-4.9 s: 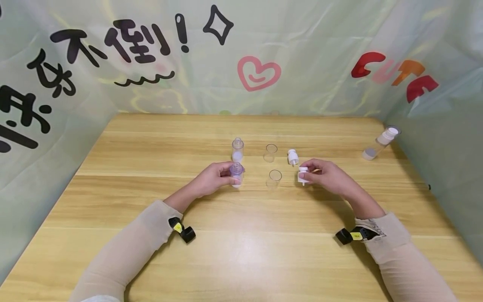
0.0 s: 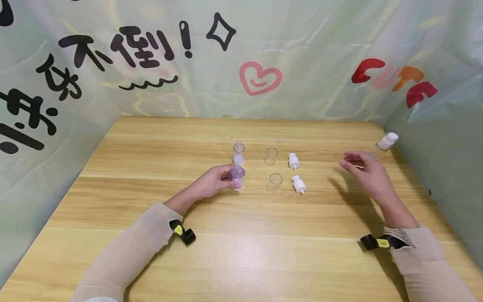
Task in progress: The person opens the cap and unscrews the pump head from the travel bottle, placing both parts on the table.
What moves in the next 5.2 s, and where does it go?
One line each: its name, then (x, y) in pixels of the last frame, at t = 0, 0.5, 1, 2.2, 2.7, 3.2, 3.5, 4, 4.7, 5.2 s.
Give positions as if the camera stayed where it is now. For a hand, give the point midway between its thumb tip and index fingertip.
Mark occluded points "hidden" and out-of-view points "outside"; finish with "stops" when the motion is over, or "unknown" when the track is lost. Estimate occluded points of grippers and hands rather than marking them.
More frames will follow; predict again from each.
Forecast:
clear travel bottle: (377, 152) (377, 152) (374, 155) (373, 154) (374, 154) (372, 156) (370, 159) (367, 162) (360, 168) (356, 172)
clear plastic cap: (391, 138) (391, 138) (390, 139) (389, 138) (389, 139) (387, 142) (385, 144) (382, 146) (375, 152) (371, 156)
white pump head: (388, 141) (388, 141) (387, 141) (387, 140) (387, 142) (385, 144) (383, 146) (379, 149) (373, 155) (369, 158)
left hand: (246, 180) (246, 180) (246, 180) (246, 180) (247, 181) (246, 178) (246, 177) (247, 172) (265, 165) (289, 167)
right hand: (349, 158) (369, 153) (387, 146) (384, 142) (385, 144) (384, 147) (382, 149) (378, 153) (372, 159) (367, 164)

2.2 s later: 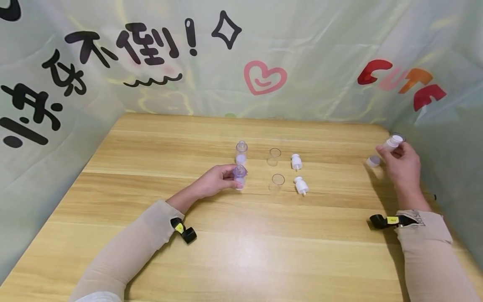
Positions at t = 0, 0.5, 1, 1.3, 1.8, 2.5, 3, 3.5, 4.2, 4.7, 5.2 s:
clear travel bottle: (378, 157) (379, 157) (377, 159) (375, 161) (372, 164) (365, 170) (360, 175) (357, 178) (350, 184) (344, 189) (339, 193)
clear plastic cap: (395, 141) (395, 142) (393, 145) (391, 147) (387, 149) (380, 155) (376, 159) (371, 163) (364, 170) (358, 174) (351, 179)
white pump head: (392, 143) (393, 145) (390, 147) (388, 149) (385, 152) (378, 157) (373, 161) (369, 166) (361, 172) (355, 177) (349, 181)
left hand: (248, 180) (249, 181) (248, 178) (248, 177) (250, 172) (268, 165) (292, 168) (313, 176) (332, 185) (341, 192) (344, 192)
right hand: (389, 145) (390, 147) (389, 150) (387, 152) (383, 156) (376, 162) (371, 167) (366, 172) (358, 176) (353, 182) (347, 186)

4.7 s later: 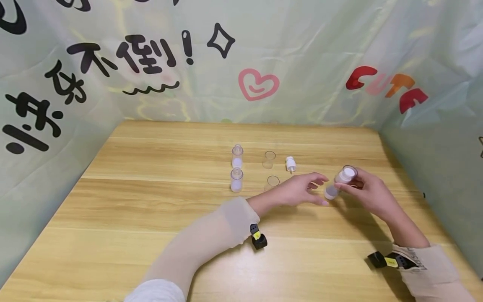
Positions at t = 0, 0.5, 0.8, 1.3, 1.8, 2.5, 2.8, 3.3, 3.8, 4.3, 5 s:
clear travel bottle: (336, 188) (331, 192) (327, 194) (323, 198) (321, 201) (310, 206) (303, 208) (291, 209) (277, 209) (263, 208) (245, 205)
clear plastic cap: (348, 174) (342, 178) (339, 181) (335, 184) (332, 187) (321, 193) (313, 194) (299, 194) (283, 194) (267, 192) (246, 189)
white pump head: (346, 176) (340, 180) (336, 183) (333, 186) (329, 189) (318, 194) (311, 196) (297, 196) (282, 196) (267, 194) (246, 190)
left hand: (333, 192) (336, 191) (336, 195) (335, 196) (330, 202) (317, 207) (310, 209) (298, 211) (284, 211) (271, 209) (253, 204)
right hand: (344, 182) (339, 185) (336, 189) (333, 191) (331, 193) (319, 199) (311, 201) (296, 202) (280, 203) (266, 200) (244, 197)

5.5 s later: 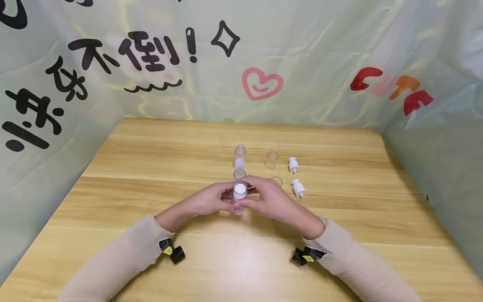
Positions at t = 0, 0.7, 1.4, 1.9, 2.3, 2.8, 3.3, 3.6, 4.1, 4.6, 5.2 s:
clear plastic cap: (240, 190) (239, 189) (239, 189) (238, 190) (237, 191) (238, 191) (242, 185) (248, 177) (261, 173) (270, 176) (277, 185)
right hand: (238, 198) (237, 192) (236, 193) (235, 195) (234, 198) (235, 197) (239, 188) (245, 182) (256, 175) (266, 179) (274, 187)

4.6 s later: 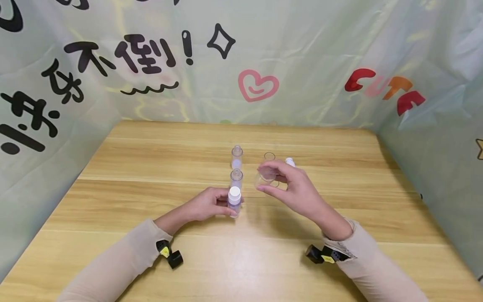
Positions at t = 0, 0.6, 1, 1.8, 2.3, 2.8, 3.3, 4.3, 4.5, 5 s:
clear plastic cap: (266, 176) (273, 185) (274, 191) (272, 203) (273, 207) stops
right hand: (262, 179) (270, 187) (274, 194) (272, 207) (273, 212) (273, 205) (264, 198) (236, 198) stops

